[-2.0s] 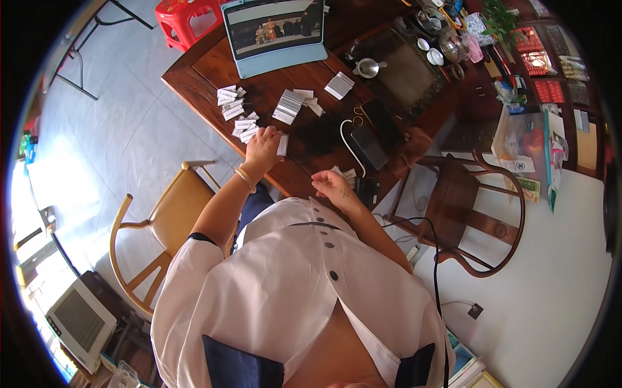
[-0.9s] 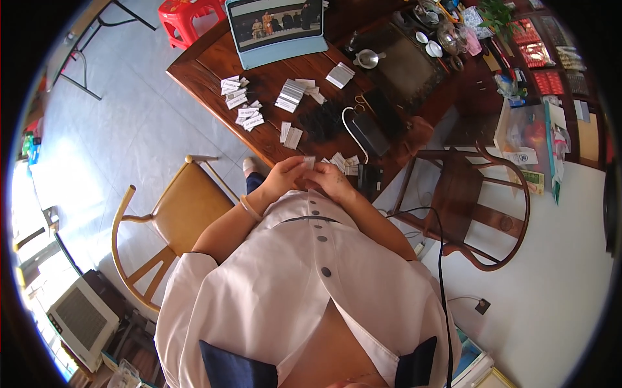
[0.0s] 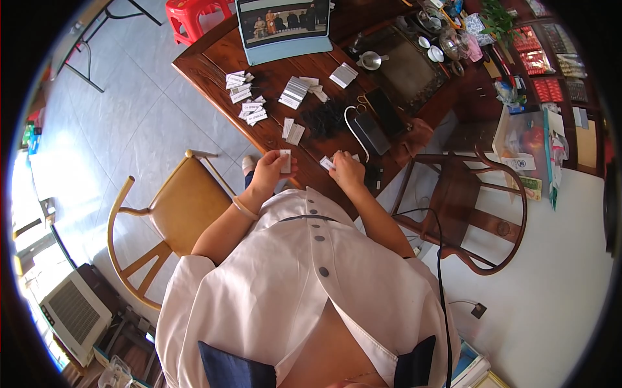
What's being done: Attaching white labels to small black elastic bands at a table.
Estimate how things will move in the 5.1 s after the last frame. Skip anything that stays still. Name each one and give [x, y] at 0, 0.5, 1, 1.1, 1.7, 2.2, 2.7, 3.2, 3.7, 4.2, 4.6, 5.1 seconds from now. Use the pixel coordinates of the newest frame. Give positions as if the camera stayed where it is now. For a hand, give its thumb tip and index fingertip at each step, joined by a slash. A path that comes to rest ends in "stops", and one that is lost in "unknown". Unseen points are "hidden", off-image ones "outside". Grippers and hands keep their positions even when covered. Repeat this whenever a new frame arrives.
white paper label: [285, 161] [282, 160] [301, 151] [305, 150] [304, 151] [304, 153] [277, 151] [271, 152] [271, 151] [277, 141] [278, 139] [288, 142]
white paper label: [327, 163] [335, 166] [313, 156] [310, 154] [304, 151] [304, 153] [277, 151] [271, 152] [271, 151] [277, 141] [278, 139] [288, 142]
thin black elastic band: hidden hidden hidden hidden hidden hidden hidden hidden [337, 148] [331, 161] [333, 163] [309, 149]
left hand: [286, 154]/[289, 156] [282, 153]/[288, 154] [297, 145]/[304, 142] [301, 144]/[310, 141] [303, 145]/[310, 145] [305, 147]/[313, 147] [280, 147]/[284, 151] [280, 152]/[278, 153] [284, 153]/[277, 152] [296, 144]/[286, 140] [296, 143]/[286, 141] [305, 147]/[298, 142]
right hand: [332, 169]/[338, 160] [337, 167]/[342, 167] [312, 158]/[314, 162] [308, 154]/[311, 159] [308, 166]/[312, 136] [309, 167]/[310, 138] [339, 154]/[343, 143] [323, 158]/[325, 156] [336, 151]/[339, 150] [330, 158]/[333, 158] [331, 162]/[333, 160] [313, 155]/[313, 147]

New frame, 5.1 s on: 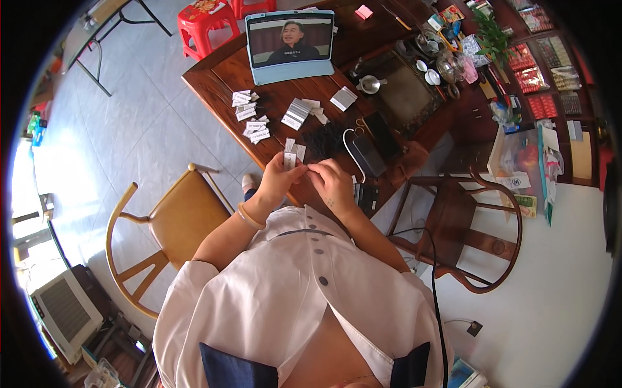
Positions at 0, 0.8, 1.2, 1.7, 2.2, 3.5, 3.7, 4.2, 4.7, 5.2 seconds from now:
white paper label: [289, 161] [304, 161] hidden hidden hidden hidden [306, 169] [306, 172] [306, 179] [309, 176]
white paper label: [289, 161] [304, 161] hidden hidden hidden hidden [306, 169] [306, 172] [306, 179] [309, 176]
left hand: [305, 166]/[298, 161] [306, 168]/[304, 168] [302, 170]/[305, 159] [298, 169]/[303, 156] [298, 171]/[301, 156] [306, 174]/[311, 176] [310, 175]/[314, 173] [308, 169]/[312, 172] [307, 171]/[314, 178] [312, 177]/[315, 183]

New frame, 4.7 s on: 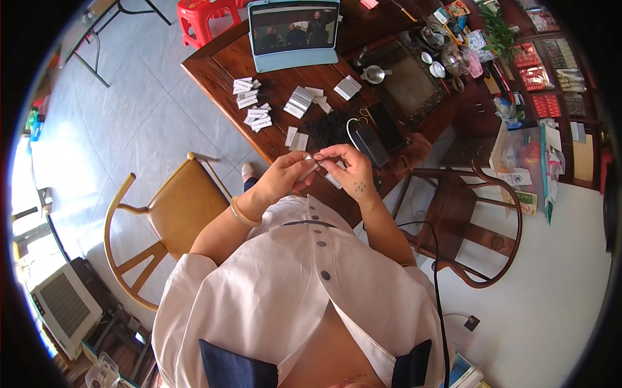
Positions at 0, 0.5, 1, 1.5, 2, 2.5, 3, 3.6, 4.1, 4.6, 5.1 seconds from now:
white paper label: [309, 169] [313, 165] [311, 166] [315, 166] [319, 172] [317, 165] [315, 162] [311, 170] [314, 173] [318, 176] [321, 179]
white paper label: [309, 169] [313, 165] [311, 166] [315, 166] [319, 172] [317, 165] [315, 162] [311, 170] [314, 173] [318, 176] [321, 179]
thin black elastic band: [320, 161] [320, 162] [322, 168] [331, 162] [333, 158] [338, 155] [333, 155] [331, 165] [335, 168] [323, 170] [329, 171]
left hand: [310, 160]/[317, 168] [316, 166]/[319, 173] [314, 166]/[317, 171] [319, 172]/[321, 169] [321, 180]/[321, 176] [318, 173]/[316, 171] [317, 170]/[316, 168] [314, 171]/[318, 156] [314, 174]/[318, 161] [317, 164]/[319, 161] [322, 169]/[323, 171]
right hand: [325, 160]/[324, 151] [322, 163]/[322, 156] [339, 150]/[327, 149] [350, 141]/[335, 138] [325, 161]/[321, 162] [332, 156]/[330, 156] [327, 155]/[321, 156] [324, 168]/[326, 164] [325, 170]/[326, 166] [325, 176]/[326, 170] [331, 173]/[334, 167]

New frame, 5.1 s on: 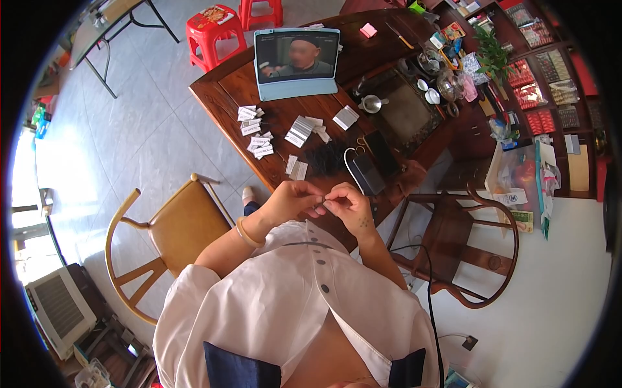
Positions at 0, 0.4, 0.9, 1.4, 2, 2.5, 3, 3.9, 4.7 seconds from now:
thin black elastic band: [327, 200] [327, 197] [327, 193] [336, 185] [338, 188] [334, 188] [333, 184] [333, 187] [322, 194]
left hand: [319, 197]/[321, 199] [319, 192]/[320, 194] [317, 187]/[322, 188] [323, 188]/[329, 186] [320, 188]/[330, 192] [323, 190]/[327, 192] [322, 190]/[324, 191] [320, 192]/[323, 195] [312, 200]/[312, 202]
right hand: [328, 202]/[331, 196] [323, 200]/[330, 193] [329, 194]/[331, 191] [341, 180]/[343, 178] [343, 178]/[343, 176] [340, 180]/[341, 177] [332, 185]/[332, 186] [329, 191]/[327, 186] [323, 191]/[319, 191]

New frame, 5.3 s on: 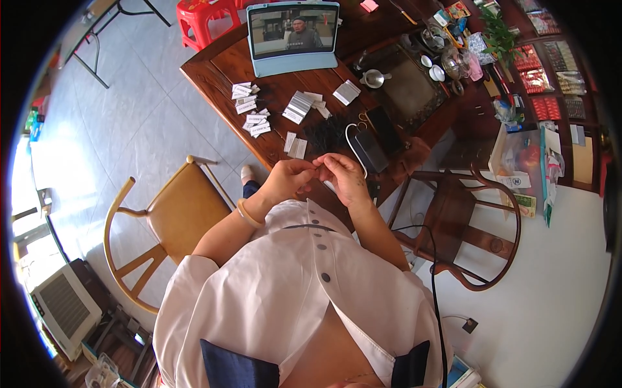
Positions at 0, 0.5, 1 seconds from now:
thin black elastic band: [319, 166] [305, 168] [273, 119]
left hand: [312, 171]/[316, 171] [298, 171]/[299, 173] [269, 113]/[266, 106]
right hand: [326, 159]/[319, 160] [313, 163]/[308, 160] [302, 160]/[305, 144]

